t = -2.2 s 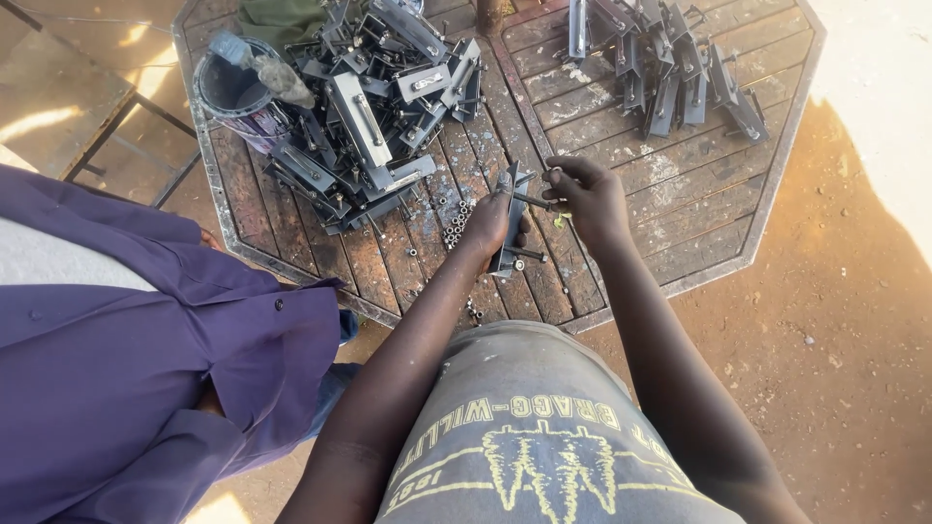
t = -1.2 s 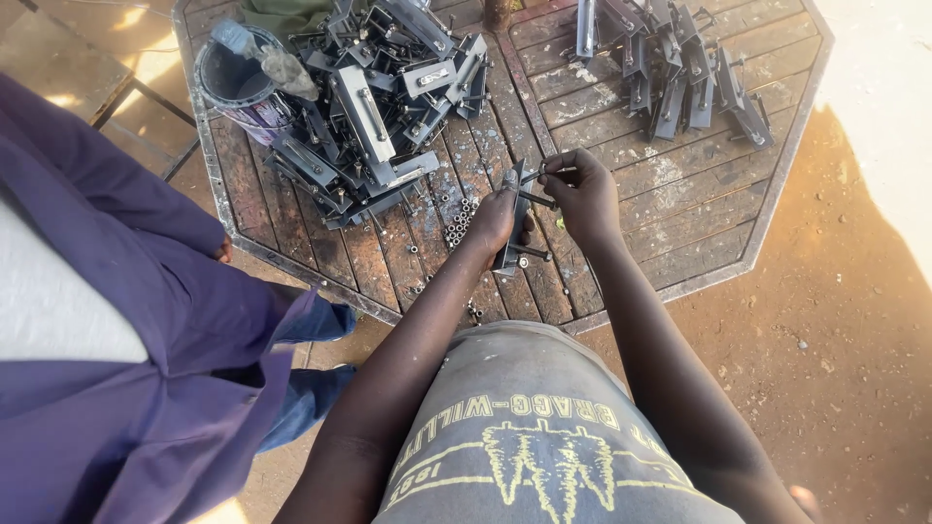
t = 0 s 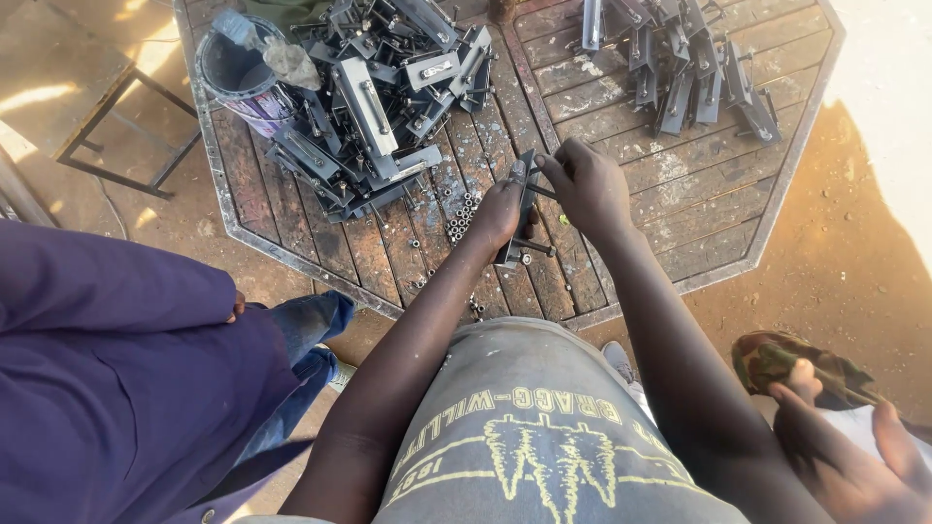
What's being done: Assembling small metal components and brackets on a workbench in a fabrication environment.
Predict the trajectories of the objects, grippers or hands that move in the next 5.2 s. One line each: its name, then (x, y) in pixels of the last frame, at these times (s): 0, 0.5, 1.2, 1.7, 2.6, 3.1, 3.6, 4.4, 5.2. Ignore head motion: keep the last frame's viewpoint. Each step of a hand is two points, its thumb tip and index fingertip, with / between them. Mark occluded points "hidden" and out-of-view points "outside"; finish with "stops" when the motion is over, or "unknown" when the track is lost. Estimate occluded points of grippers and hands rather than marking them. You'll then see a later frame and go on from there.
grey metal bracket with two bolts: (517, 210) (511, 206) (507, 211) (506, 162) (414, 54) stops
grey metal bracket with two bolts: (593, 19) (593, 19) (593, 19) (593, 19) (596, 7) (586, 57) (445, 169) (430, 192) (467, 190)
left hand: (519, 183)/(533, 195) (511, 182)/(525, 190) (511, 188)/(520, 201) (503, 160)/(497, 172) (544, 138)/(535, 142) (508, 111)/(504, 113) (453, 133)/(455, 137) (402, 166)/(433, 169) (433, 153)/(440, 171)
right hand: (542, 160)/(556, 163) (535, 167)/(537, 153) (526, 167)/(540, 170) (529, 128)/(532, 157) (594, 24)/(605, 19) (587, 54)/(590, 57) (502, 150)/(503, 151) (490, 196)/(491, 192) (515, 194)/(508, 190)

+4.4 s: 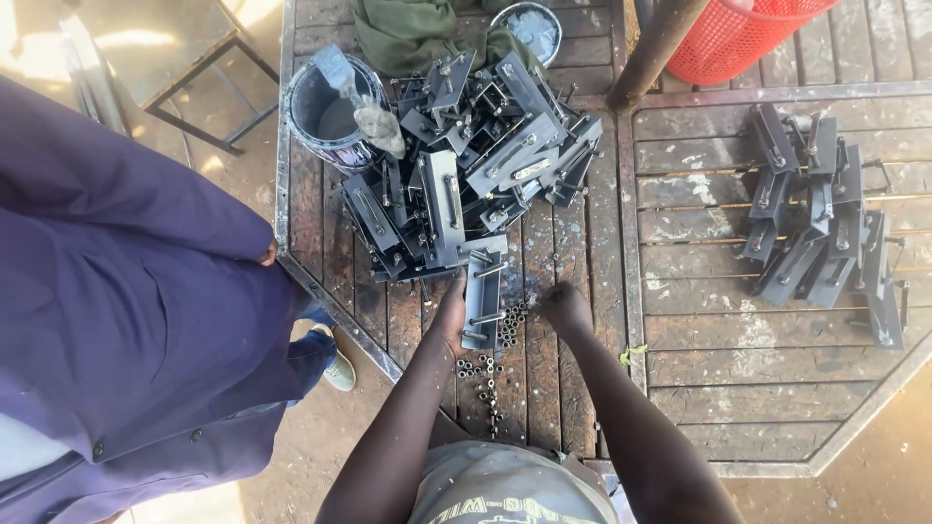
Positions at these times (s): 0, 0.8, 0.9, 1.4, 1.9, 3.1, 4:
grey metal bracket with two bolts: (484, 291) (523, 305) (524, 303) (533, 311) (535, 315) (546, 321) (555, 315)
small steel nut: hidden (568, 343) (570, 344) (582, 357) (581, 373) (579, 393) (588, 390)
left hand: (462, 272)/(494, 281) (499, 276)/(500, 279) (499, 280)/(500, 280) (510, 288)/(509, 286) (514, 293)/(514, 289) (532, 300)/(534, 296) (544, 291)/(545, 290)
right hand: (545, 306)/(548, 300) (572, 345)/(566, 337) (573, 349)/(570, 341) (578, 365)/(587, 361) (572, 382)/(581, 364) (578, 396)/(584, 387) (616, 367)/(584, 403)

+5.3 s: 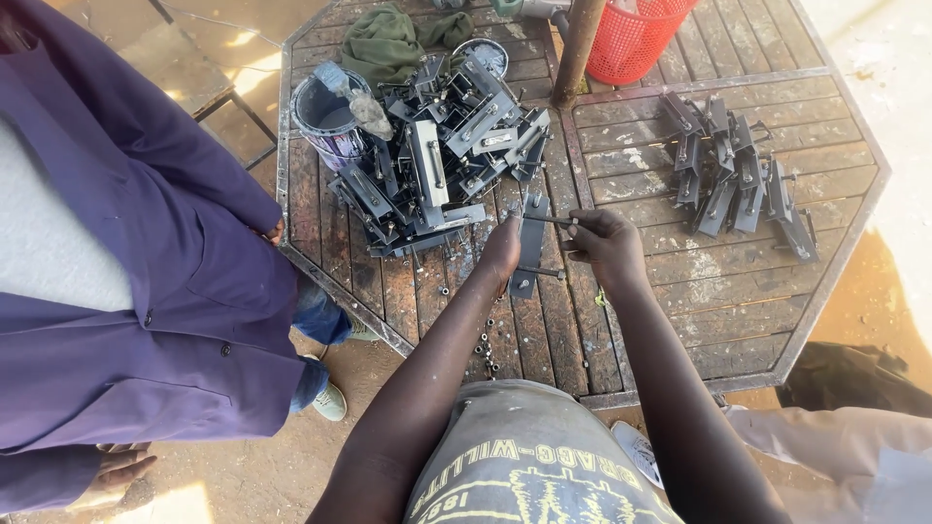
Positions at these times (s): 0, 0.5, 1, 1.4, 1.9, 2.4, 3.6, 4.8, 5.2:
grey metal bracket with two bolts: (530, 246) (531, 245) (531, 251) (529, 252) (495, 259) (463, 273) (463, 262) (516, 254) (519, 260)
small steel nut: (561, 275) (561, 280) (561, 281) (559, 284) (526, 287) hidden hidden (542, 284) (536, 299)
small steel nut: (574, 221) (577, 225) (575, 228) (566, 232) (526, 232) hidden hidden hidden hidden
left hand: (512, 216)/(514, 224) (522, 212)/(525, 219) (517, 220)/(521, 222) (513, 222)/(520, 229) (478, 231)/(486, 235) (443, 244)/(453, 256) (448, 232)/(470, 248) (516, 219)/(529, 248) (513, 222)/(528, 253)
right hand: (570, 229)/(574, 215) (579, 213)/(569, 237) (581, 219)/(570, 238) (571, 222)/(561, 248) (530, 232)/(525, 241) (512, 263)/(504, 262) (520, 269)/(524, 267) (568, 219)/(562, 212) (573, 222)/(571, 222)

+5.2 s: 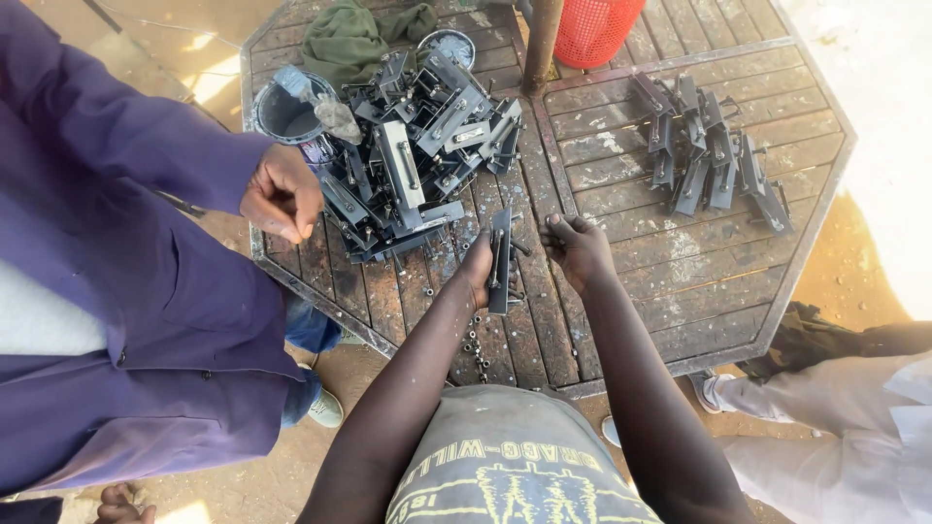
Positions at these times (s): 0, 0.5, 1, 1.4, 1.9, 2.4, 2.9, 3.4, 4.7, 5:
grey metal bracket with two bolts: (501, 261) (514, 264) (516, 262) (516, 263) (522, 265) (518, 262) (512, 261) (508, 260) (510, 258) (503, 248)
small steel nut: (549, 233) (545, 225) (536, 225) hidden hidden hidden hidden hidden hidden (526, 230)
left hand: (492, 222)/(510, 253) (503, 239)/(517, 248) (507, 237)/(518, 244) (507, 239)/(517, 247) (514, 238)/(522, 250) (506, 237)/(517, 249) (499, 233)/(511, 246) (498, 233)/(509, 245) (524, 237)/(521, 233) (510, 224)/(505, 235)
right hand: (552, 218)/(550, 218) (546, 224)/(553, 222) (533, 226)/(541, 225) (535, 227)/(537, 219) (552, 210)/(543, 240) (553, 207)/(541, 229) (535, 212)/(531, 243) (537, 203)/(529, 240) (538, 207)/(542, 241) (554, 265)/(561, 254)

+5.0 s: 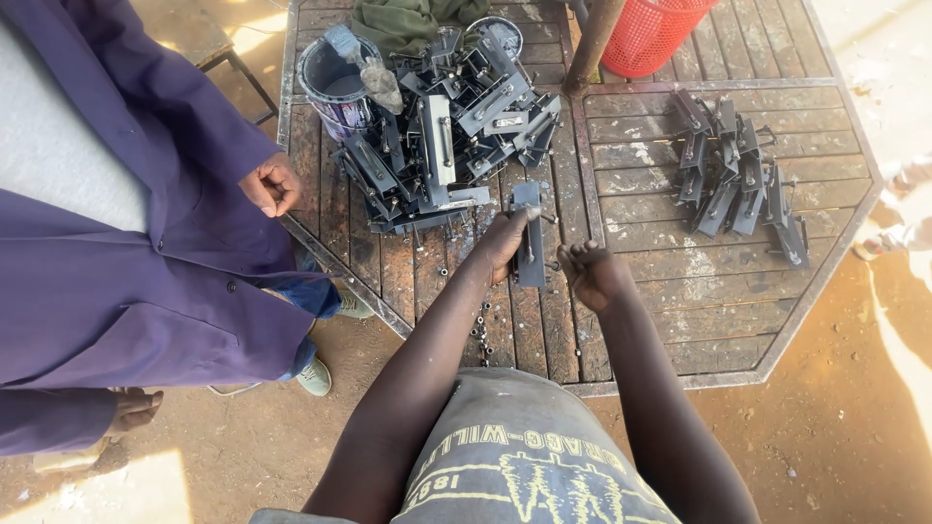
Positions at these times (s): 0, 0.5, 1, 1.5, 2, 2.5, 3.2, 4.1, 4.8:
grey metal bracket with two bolts: (529, 234) (510, 228) stops
small steel nut: (555, 220) (543, 208) (534, 213) (533, 214) (531, 212) (534, 212) hidden (533, 207) (531, 207)
left hand: (541, 211)/(533, 222) (509, 195)/(517, 213) (506, 198)/(509, 215) (509, 198)/(508, 214) (503, 197)/(504, 217) (508, 196)/(507, 213) stops
right hand: (575, 259)/(584, 249) (573, 247)/(558, 244) (545, 263)/(542, 245) (541, 262)/(540, 260) (555, 243)/(542, 251) (543, 262)/(543, 250) (547, 257)/(541, 244) stops

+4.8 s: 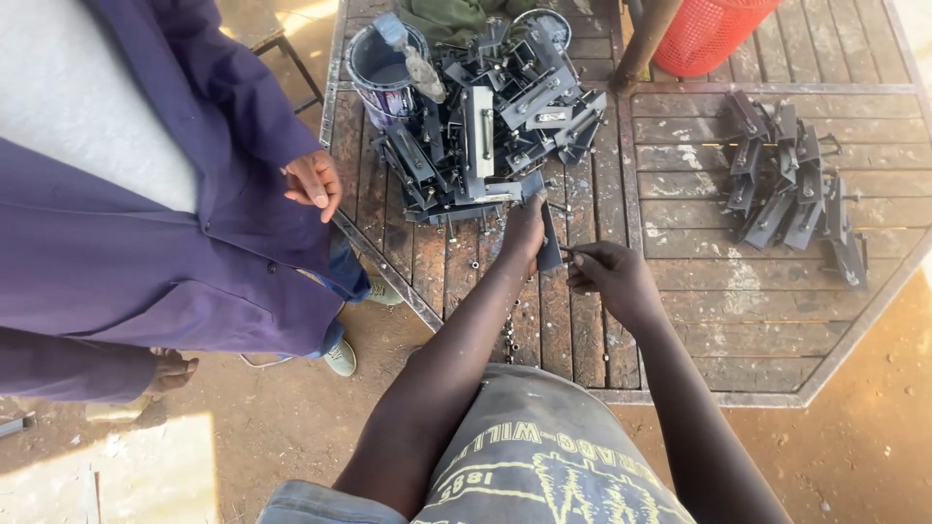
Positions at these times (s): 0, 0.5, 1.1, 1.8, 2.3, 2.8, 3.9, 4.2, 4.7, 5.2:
grey metal bracket with two bolts: (545, 223) (545, 224) (546, 224) (548, 223) (554, 219) (548, 221) (557, 220) (556, 223) (542, 234) (513, 54)
small steel nut: (566, 208) (567, 208) (568, 209) (576, 207) (581, 203) (573, 205) (587, 204) (586, 206) hidden hidden
left hand: (546, 194)/(542, 212) (544, 195)/(542, 211) (547, 195)/(546, 214) (550, 191)/(548, 209) (555, 185)/(549, 204) (549, 191)/(547, 207) (561, 188)/(555, 204) (560, 191)/(553, 206) (549, 209)/(532, 222) (473, 138)/(459, 140)
right hand: (578, 257)/(572, 252) (579, 247)/(570, 262) (576, 261)/(572, 254) (582, 267)/(576, 251) (582, 247)/(580, 271) (584, 260)/(578, 250) (592, 240)/(584, 273) (590, 244)/(582, 272) (569, 278)/(564, 299) (592, 288)/(592, 299)

